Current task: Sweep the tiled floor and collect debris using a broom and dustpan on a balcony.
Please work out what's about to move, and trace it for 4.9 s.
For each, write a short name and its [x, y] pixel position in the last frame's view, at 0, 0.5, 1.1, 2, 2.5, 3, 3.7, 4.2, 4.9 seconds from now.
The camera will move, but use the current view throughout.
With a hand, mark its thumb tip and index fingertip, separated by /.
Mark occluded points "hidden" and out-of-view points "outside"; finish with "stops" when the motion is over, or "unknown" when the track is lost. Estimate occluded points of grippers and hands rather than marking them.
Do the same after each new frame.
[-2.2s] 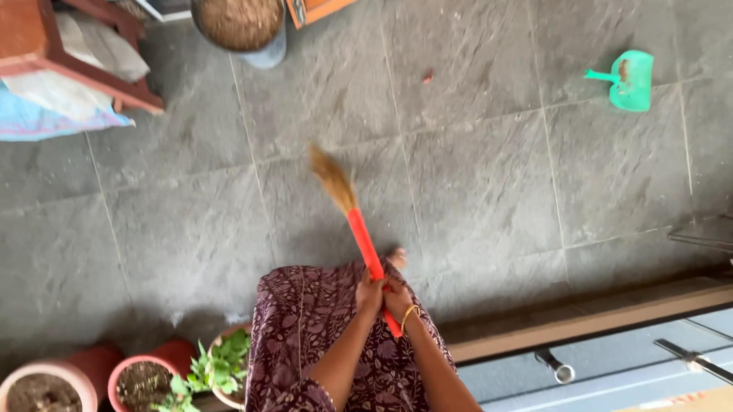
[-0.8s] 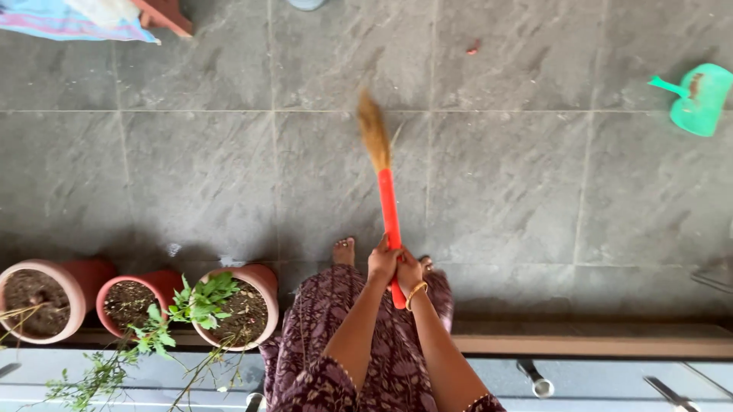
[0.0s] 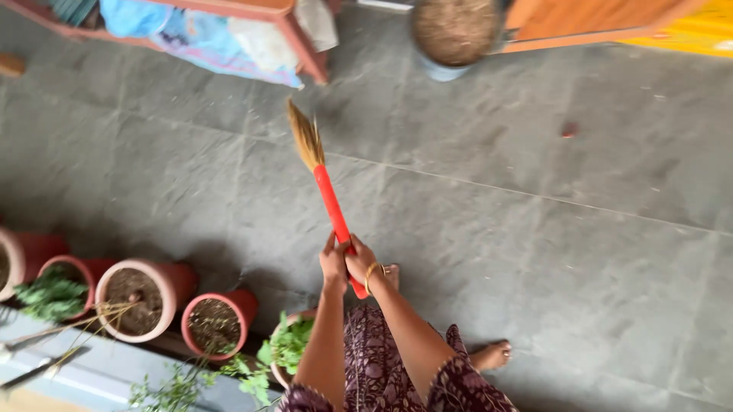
grass broom with red handle: [326, 190] [359, 179] [547, 195] [633, 277] [640, 282] [715, 314] outside outside outside
left hand: [346, 242]/[338, 228] [369, 230]/[360, 217] [530, 249]/[522, 228] [614, 340]/[599, 310] [659, 369]/[636, 341] [731, 409]/[712, 380] outside outside outside
right hand: [347, 249]/[345, 234] [370, 241]/[363, 226] [522, 256]/[519, 242] [605, 347]/[600, 331] [647, 379]/[641, 356] outside outside outside outside

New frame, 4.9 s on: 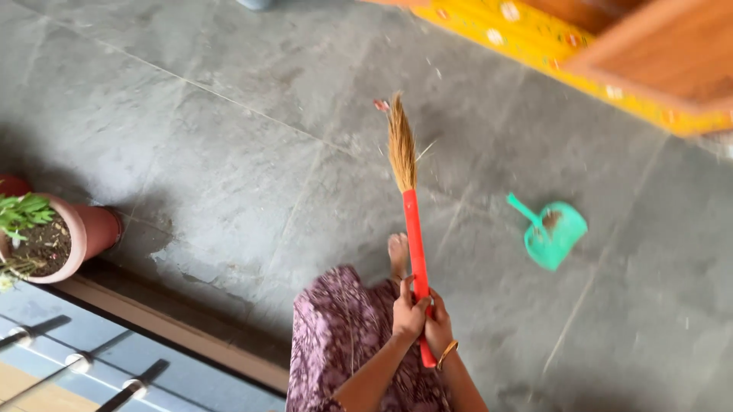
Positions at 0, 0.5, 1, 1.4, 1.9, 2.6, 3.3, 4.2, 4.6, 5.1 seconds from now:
grass broom with red handle: [412, 217] [429, 160] [448, 101] [470, 101] [454, 89] [454, 98] [462, 83] [494, 62] [437, 22] [353, 13]
left hand: [425, 296]/[413, 274] [468, 206]/[453, 197] [505, 121]/[483, 121] [554, 110]/[524, 116] [515, 100]/[494, 105] [526, 102]/[499, 109] [539, 79]/[508, 95] [556, 37]/[530, 58] outside/[486, 21] outside
right hand: [423, 307]/[426, 285] [471, 216]/[467, 199] [509, 132]/[497, 117] [563, 126]/[541, 110] [525, 103]/[506, 92] [537, 109]/[517, 92] [552, 84]/[526, 69] [571, 32]/[548, 42] outside outside

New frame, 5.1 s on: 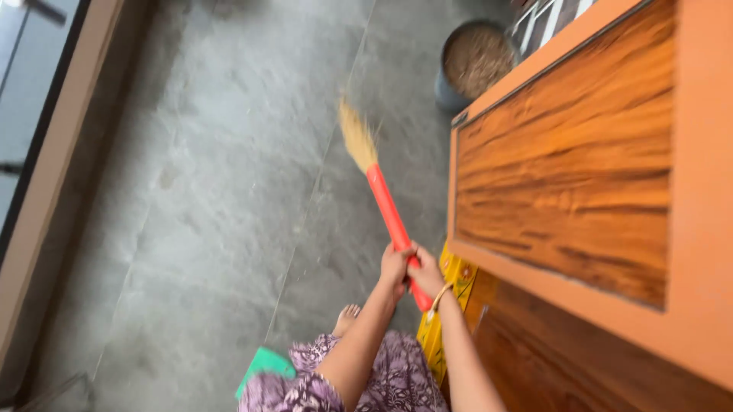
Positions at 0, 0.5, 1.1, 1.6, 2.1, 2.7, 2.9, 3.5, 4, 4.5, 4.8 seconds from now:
grass broom with red handle: [384, 197] [401, 75] outside outside outside outside outside outside outside outside outside
left hand: [411, 245]/[408, 237] [420, 134]/[409, 123] outside outside outside outside outside outside outside outside outside
right hand: [403, 262]/[402, 241] [413, 151]/[419, 128] outside outside outside outside outside outside outside outside outside

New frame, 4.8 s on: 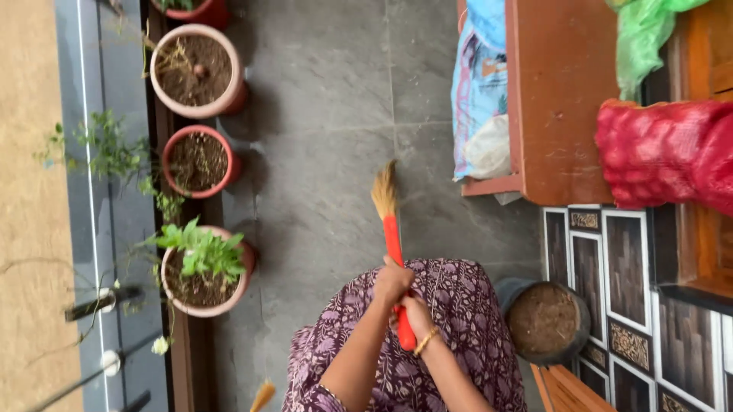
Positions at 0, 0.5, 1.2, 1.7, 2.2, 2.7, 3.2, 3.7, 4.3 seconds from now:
grass broom with red handle: [393, 240] [384, 183] [388, 257] [406, 354] outside outside outside outside outside
left hand: [406, 269]/[389, 263] [386, 230]/[379, 224] [385, 293]/[380, 284] [398, 390]/[392, 380] outside outside outside outside outside
right hand: [399, 297]/[396, 299] [379, 240]/[374, 244] [379, 292]/[369, 287] [386, 388]/[377, 381] outside outside outside outside outside

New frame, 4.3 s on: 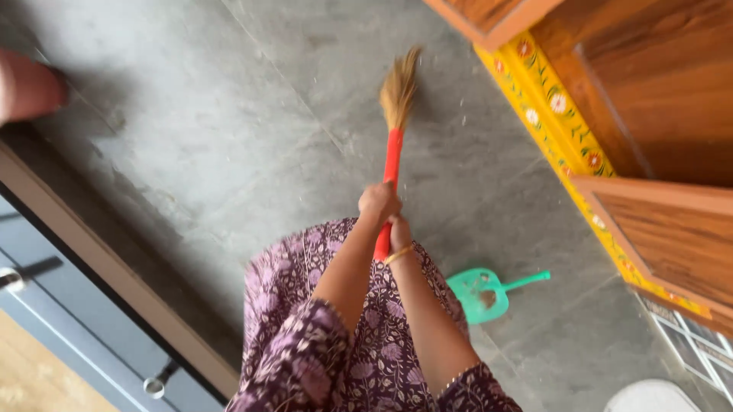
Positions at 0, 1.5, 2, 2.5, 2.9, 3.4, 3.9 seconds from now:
grass broom with red handle: [393, 151] [503, 245] [485, 284] [425, 257] [381, 227] [439, 278] [394, 284]
left hand: [394, 202]/[391, 190] [488, 290]/[483, 277] [482, 336]/[469, 303] [438, 329]/[434, 312] [413, 282]/[388, 264] [452, 373]/[426, 348] [426, 360]/[412, 354]
right hand: [385, 212]/[378, 209] [491, 282]/[482, 280] [461, 341]/[459, 335] [437, 317]/[439, 296] [390, 258]/[387, 258] [424, 334]/[419, 325] [403, 332]/[400, 325]

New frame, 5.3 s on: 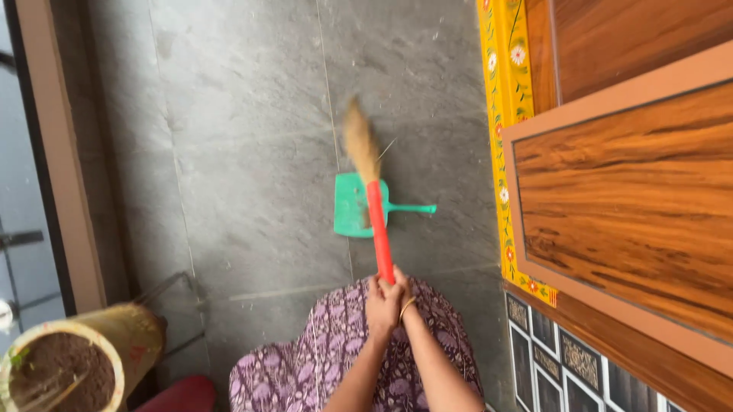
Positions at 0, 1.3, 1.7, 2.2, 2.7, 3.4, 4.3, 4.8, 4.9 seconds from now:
grass broom with red handle: [373, 197] [457, 180] [454, 196] [446, 159] [455, 184] [457, 204] [438, 221] [441, 248] [444, 257]
green plastic dustpan: [362, 206] [362, 212] [367, 215] [356, 221] stops
left hand: [398, 285]/[381, 273] [396, 255]/[390, 253] [370, 268]/[355, 258] [403, 227]/[392, 229] [503, 249]/[470, 242] [500, 265]/[470, 247] [485, 279]/[458, 260] [484, 292]/[455, 277] [490, 306]/[461, 287]
right hand: [380, 280]/[380, 268] [483, 270]/[490, 244] [467, 284]/[479, 258] [466, 231]/[473, 203] [510, 284]/[509, 250] [503, 293]/[501, 260] [493, 304]/[487, 270] [491, 324]/[484, 291] [496, 336]/[489, 302]

